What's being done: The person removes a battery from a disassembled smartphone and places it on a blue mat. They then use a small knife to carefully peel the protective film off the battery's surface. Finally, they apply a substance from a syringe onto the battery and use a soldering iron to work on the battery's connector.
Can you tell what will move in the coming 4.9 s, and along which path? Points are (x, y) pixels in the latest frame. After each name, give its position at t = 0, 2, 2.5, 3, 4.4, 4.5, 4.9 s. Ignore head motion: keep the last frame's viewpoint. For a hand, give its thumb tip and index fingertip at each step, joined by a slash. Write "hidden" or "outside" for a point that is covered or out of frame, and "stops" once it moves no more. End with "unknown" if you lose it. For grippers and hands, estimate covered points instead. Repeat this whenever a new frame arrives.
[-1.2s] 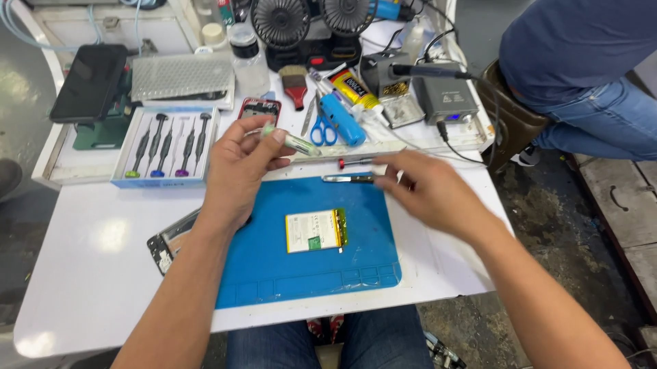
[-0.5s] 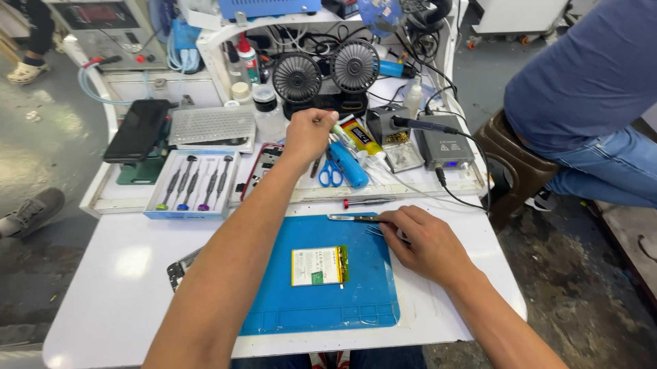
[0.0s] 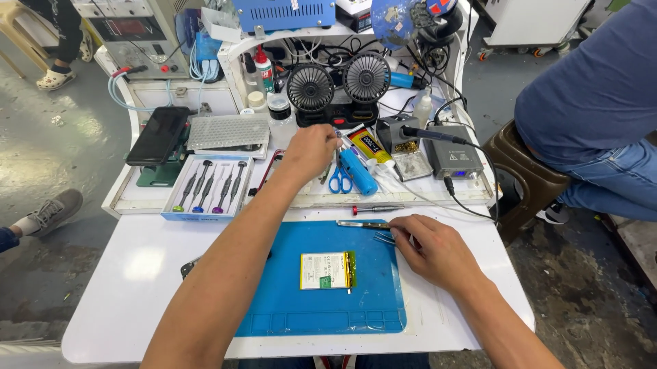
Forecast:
metal tweezers: (389, 237) (398, 250) (388, 239) (395, 243) (418, 237) stops
phone display panel: hidden hidden hidden hidden (416, 287) (415, 274) (417, 268)
right hand: (394, 232)/(389, 225) (395, 272)/(391, 253) (394, 253)/(397, 248) (393, 245)/(399, 240) (433, 276)/(426, 268) (431, 264)/(425, 260) (426, 238)/(425, 227)

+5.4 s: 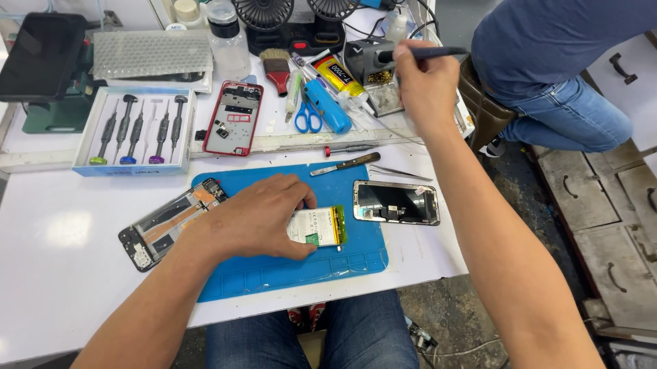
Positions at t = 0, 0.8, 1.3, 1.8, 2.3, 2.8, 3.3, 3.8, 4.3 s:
white phone battery with yellow tape: (315, 227) (320, 241) (321, 242) (321, 242) (320, 242) (320, 241) (320, 241) (320, 239) (328, 234)
soldering iron: (421, 52) (436, 278) (439, 271) (430, 280) (428, 281) (428, 285) (428, 287) (429, 286) (479, 249)
left hand: (309, 251)/(310, 214) (326, 264)/(346, 234) (327, 264)/(345, 237) (327, 264)/(345, 238) (326, 264)/(344, 239) (326, 263)/(344, 238) (326, 264)/(344, 240) (327, 264)/(344, 239) (359, 175)/(363, 167)
right hand: (399, 49)/(398, 48) (391, 266)/(397, 251) (380, 255)/(386, 251) (377, 263)/(384, 255) (374, 265)/(382, 257) (374, 268)/(382, 259) (372, 267)/(380, 261) (372, 266)/(380, 261) (442, 225)/(442, 224)

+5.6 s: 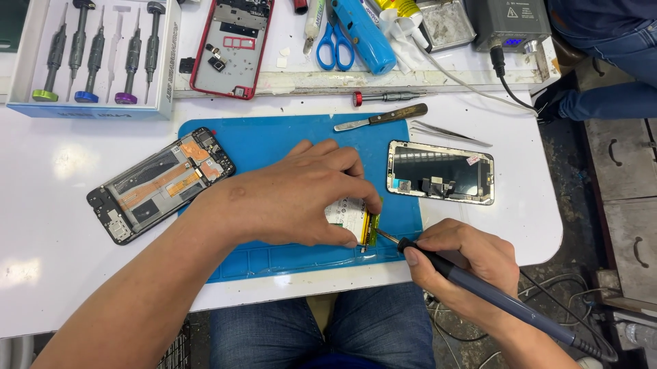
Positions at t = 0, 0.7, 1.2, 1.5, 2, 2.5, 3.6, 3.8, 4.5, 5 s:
soldering iron: (478, 286) (478, 283) (477, 283) (476, 282) (480, 281) (477, 286) (476, 286) (476, 286) (476, 285) (510, 274)
right hand: (408, 253)/(418, 247) (409, 252)/(418, 245) (407, 250)/(417, 242) (406, 250)/(415, 243) (409, 252)/(417, 242) (407, 254)/(416, 245) (406, 255)/(416, 246) (407, 255)/(416, 245) (410, 252)/(421, 247) (458, 242)/(467, 251)

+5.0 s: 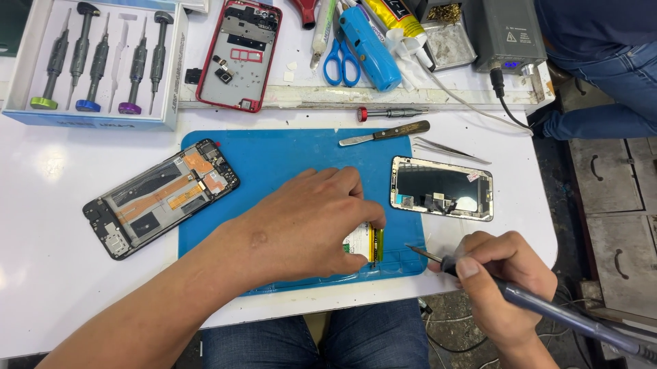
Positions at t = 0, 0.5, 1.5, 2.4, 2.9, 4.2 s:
soldering iron: (513, 293) (544, 248) (586, 65) (523, 50) (559, 28) (574, 255)
left hand: (359, 262)/(377, 231) (361, 272)/(379, 235) (350, 267)/(357, 219) (348, 271)/(358, 213) (347, 273)/(357, 214) (366, 281)/(363, 234)
right hand: (462, 260)/(470, 269) (506, 216)/(502, 230) (546, 34)/(547, 62) (485, 45)/(480, 23) (516, 12)/(510, 32) (560, 233)/(538, 232)

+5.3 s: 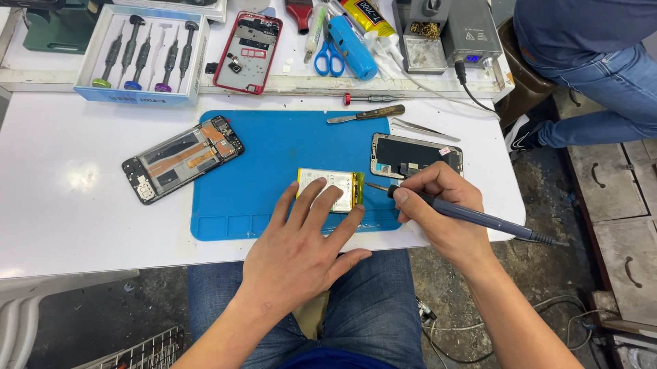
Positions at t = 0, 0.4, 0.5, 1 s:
metal tweezers: (425, 129) (425, 129) (425, 129) (441, 126)
soldering iron: (462, 213) (473, 205) (489, 209) (501, 221)
left hand: (369, 255)/(359, 210) (359, 239)/(356, 207) (348, 201)/(347, 188) (420, 113)/(416, 125)
right hand: (397, 191)/(403, 193) (421, 182)/(420, 185) (435, 184)/(434, 188) (434, 200)/(433, 209)

